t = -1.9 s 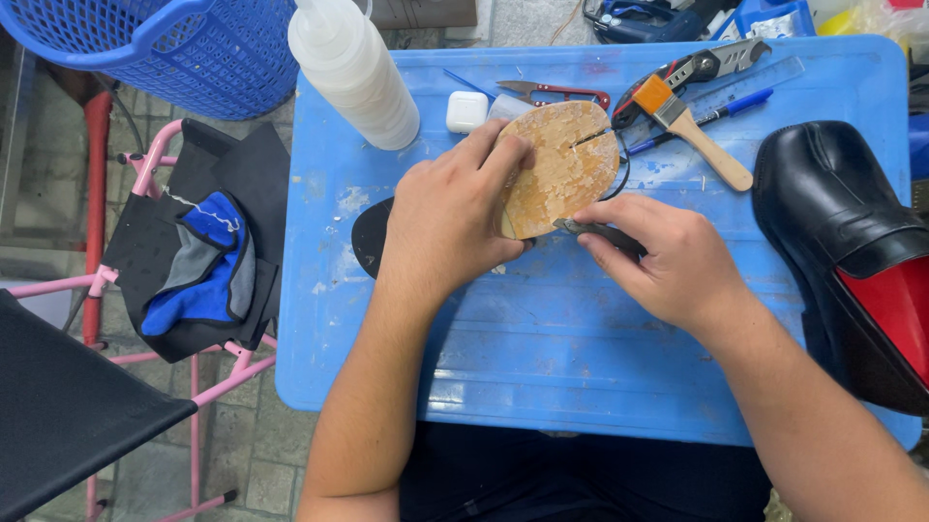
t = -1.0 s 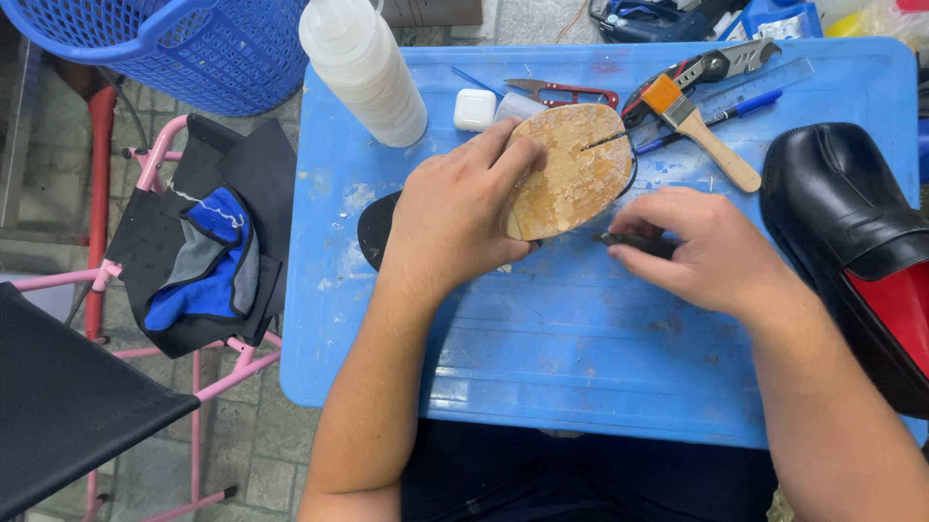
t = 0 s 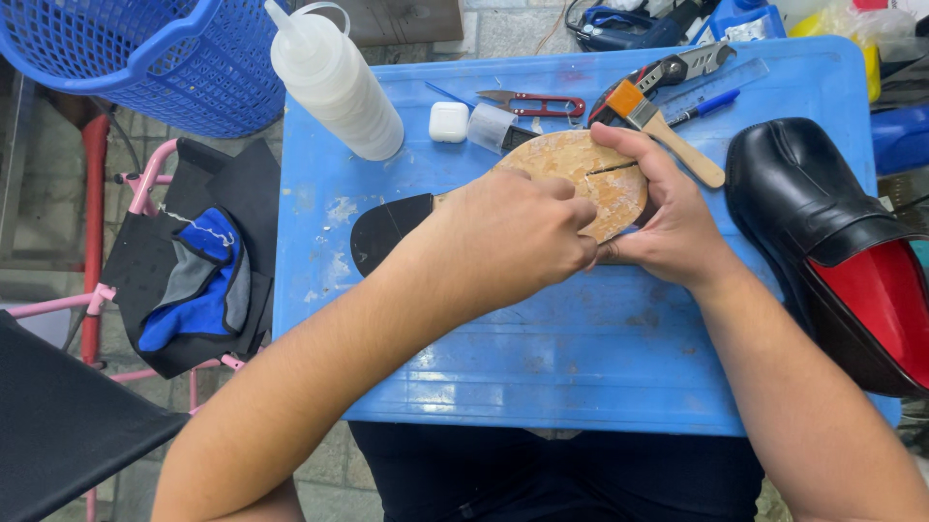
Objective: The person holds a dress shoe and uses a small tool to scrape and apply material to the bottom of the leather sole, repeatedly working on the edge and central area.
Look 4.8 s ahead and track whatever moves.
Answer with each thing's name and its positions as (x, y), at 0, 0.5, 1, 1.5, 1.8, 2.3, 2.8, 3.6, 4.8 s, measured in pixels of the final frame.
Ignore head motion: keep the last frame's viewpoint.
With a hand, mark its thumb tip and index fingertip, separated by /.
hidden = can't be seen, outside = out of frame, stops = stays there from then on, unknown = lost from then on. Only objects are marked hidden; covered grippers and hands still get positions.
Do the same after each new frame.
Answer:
dress shoe with tan split-toe sole: (523, 196) (506, 202) (510, 196) (519, 201) (510, 198) (507, 199) (501, 204) (513, 203) (496, 209)
left hand: (563, 257)/(557, 250) (571, 276)/(551, 277) (572, 268)/(594, 248) (538, 273)/(553, 250) (550, 258)/(556, 239) (558, 259)/(555, 220) (559, 247)/(550, 232) (532, 186)/(504, 195) (518, 234)/(521, 210)
right hand: (583, 264)/(597, 134) (588, 250)/(594, 136) (585, 255)/(594, 138) (581, 260)/(589, 138) (583, 256)/(589, 136) (579, 258)/(588, 135) (576, 247)/(580, 158) (560, 257)/(554, 241) (556, 278)/(580, 145)

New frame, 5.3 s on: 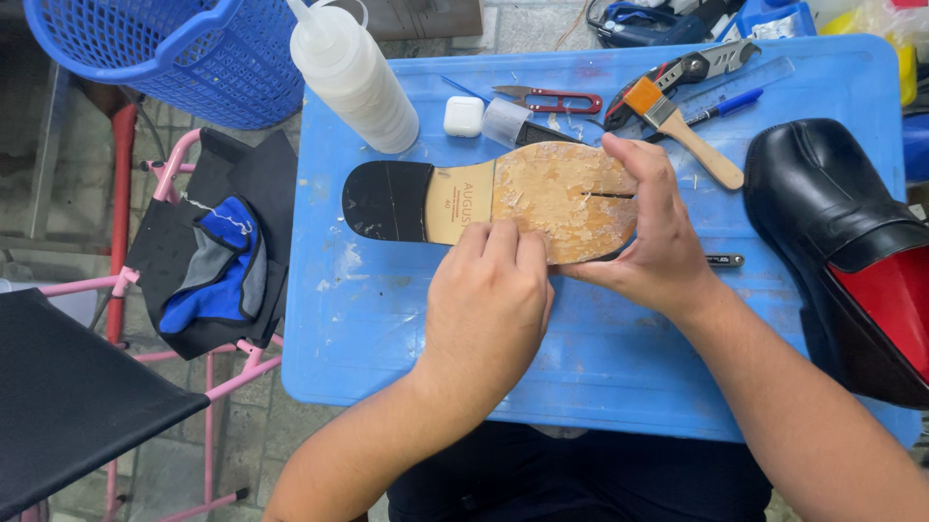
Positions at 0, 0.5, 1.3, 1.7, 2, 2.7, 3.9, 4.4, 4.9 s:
dress shoe with tan split-toe sole: (496, 200) (500, 198) (496, 199) (496, 194) (497, 192) (497, 190) (517, 193) (509, 194) (503, 195)
slim black scraping knife: (718, 261) (718, 261) (718, 261) (718, 261) (718, 261) (718, 261) (718, 261) (718, 261) (634, 276)
left hand: (538, 281)/(531, 256) (540, 268)/(533, 265) (562, 268)/(536, 256) (549, 264)/(537, 247) (548, 260)/(544, 239) (558, 251)/(537, 240) (549, 225)/(521, 166) (535, 204)/(515, 165) (505, 247)/(517, 162)
right hand: (553, 268)/(610, 143) (562, 264)/(618, 135) (561, 256)/(620, 125) (565, 250)/(617, 121) (560, 250)/(618, 122) (559, 247)/(619, 125) (569, 247)/(605, 128) (580, 251)/(624, 118) (618, 293)/(614, 273)

